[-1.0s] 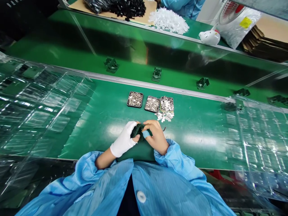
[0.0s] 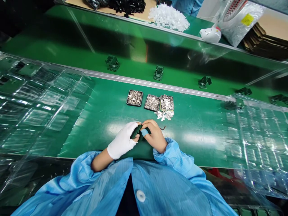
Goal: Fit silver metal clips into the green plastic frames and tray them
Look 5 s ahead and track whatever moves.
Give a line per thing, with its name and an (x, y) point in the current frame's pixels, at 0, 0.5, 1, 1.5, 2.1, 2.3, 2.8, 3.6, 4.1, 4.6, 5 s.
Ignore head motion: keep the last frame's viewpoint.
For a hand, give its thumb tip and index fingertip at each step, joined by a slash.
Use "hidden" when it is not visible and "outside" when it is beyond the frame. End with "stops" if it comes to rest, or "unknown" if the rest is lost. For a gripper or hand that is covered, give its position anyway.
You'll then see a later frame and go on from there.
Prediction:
left hand: (139, 133)/(141, 125) (138, 131)/(140, 127) (139, 132)/(137, 120) (125, 124)/(125, 117) (126, 122)/(128, 117) (126, 122)/(129, 118) (136, 129)/(136, 132) (135, 136)/(133, 140) (138, 131)/(137, 121) (138, 134)/(138, 123) (138, 135)/(138, 125)
right hand: (144, 130)/(142, 130) (143, 131)/(141, 132) (154, 116)/(152, 116) (157, 104)/(153, 105) (158, 104)/(155, 102) (158, 104)/(154, 103) (136, 131)/(134, 132) (136, 137)/(137, 137) (144, 127)/(143, 129) (142, 128)/(141, 130) (142, 127)/(140, 128)

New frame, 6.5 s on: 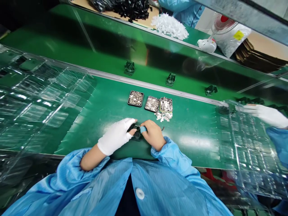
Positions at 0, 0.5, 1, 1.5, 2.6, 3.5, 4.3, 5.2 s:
green plastic frame: (135, 131) (136, 126) (134, 124) (134, 123) (138, 125) (139, 129) stops
black L-shaped hex key: (162, 128) (148, 122) (142, 122) (143, 124) (160, 126) stops
left hand: (134, 128)/(135, 122) (134, 131)/(133, 119) (133, 130)/(133, 118) (133, 130)/(133, 119) (137, 133)/(137, 117) (132, 128)/(134, 119) (138, 119)/(136, 122) (135, 125)/(139, 122)
right hand: (144, 128)/(140, 127) (153, 123)/(149, 123) (148, 127)/(142, 125) (146, 127)/(143, 127) (140, 133)/(138, 132) (166, 118)/(163, 115) (162, 116)/(158, 114) (142, 125)/(139, 125)

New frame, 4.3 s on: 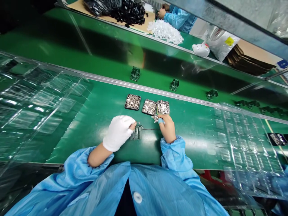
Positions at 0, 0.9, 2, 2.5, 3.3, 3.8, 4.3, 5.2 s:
green plastic frame: (136, 132) (136, 132) (136, 132) (136, 134) (110, 70) (94, 64) (101, 66) (101, 66)
left hand: (135, 122)/(133, 126) (132, 129)/(136, 125) (135, 127)/(135, 121) (122, 126)/(122, 120) (112, 71)/(108, 66) (98, 60)/(88, 54) (32, 39)/(35, 42) outside
right hand: (159, 119)/(155, 117) (139, 129)/(136, 129) (139, 128)/(137, 127) (135, 144)/(135, 123) (151, 132)/(145, 130) (151, 133)/(144, 132) (149, 137)/(139, 135) (143, 137)/(135, 139)

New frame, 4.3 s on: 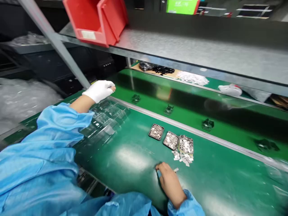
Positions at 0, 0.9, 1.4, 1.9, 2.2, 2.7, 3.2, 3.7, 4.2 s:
green plastic frame: hidden hidden (46, 125) (127, 151) (153, 162) (153, 161) (153, 158) stops
black L-shaped hex key: (177, 171) (177, 171) (177, 171) (177, 171) (177, 171) (177, 171) (161, 164) stops
left hand: (114, 89)/(113, 90) (56, 131)/(49, 129) (46, 129)/(45, 128) (124, 148)/(122, 151) (150, 160)/(151, 159) (153, 135)/(153, 136) (154, 134)/(152, 135) (155, 134)/(153, 136) (154, 129)/(152, 132)
right hand: (166, 178)/(155, 171) (159, 175)/(151, 174) (164, 173)/(154, 171) (165, 169)/(159, 167) (151, 169)/(156, 152) (151, 170)/(156, 151) (168, 168)/(162, 165) stops

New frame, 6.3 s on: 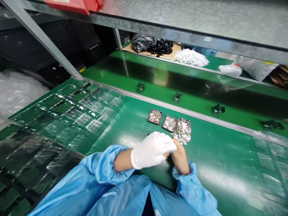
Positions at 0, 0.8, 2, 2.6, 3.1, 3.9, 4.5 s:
green plastic frame: (154, 140) (154, 140) (154, 147) (155, 149) (156, 150) (157, 148) (158, 148)
left hand: (169, 149)/(169, 150) (160, 152)/(155, 159) (154, 148)/(156, 137) (158, 153)/(158, 143) (157, 155)/(159, 145) (156, 147)/(159, 143) (156, 149)/(158, 143)
right hand: (167, 145)/(167, 145) (160, 155)/(160, 154) (165, 146)/(164, 147) (162, 149)/(159, 150) (163, 149)/(161, 149) stops

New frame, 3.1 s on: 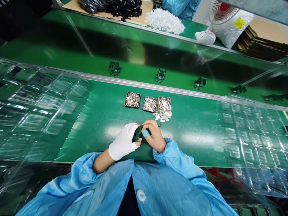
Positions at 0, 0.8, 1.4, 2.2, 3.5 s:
left hand: (140, 137)/(141, 127) (138, 130)/(140, 126) (139, 132)/(140, 125) (126, 127)/(125, 118) (139, 130)/(137, 137)
right hand: (144, 130)/(142, 131) (144, 131)/(142, 131) (145, 129)/(142, 130) (155, 105)/(152, 105) (137, 134)/(139, 133)

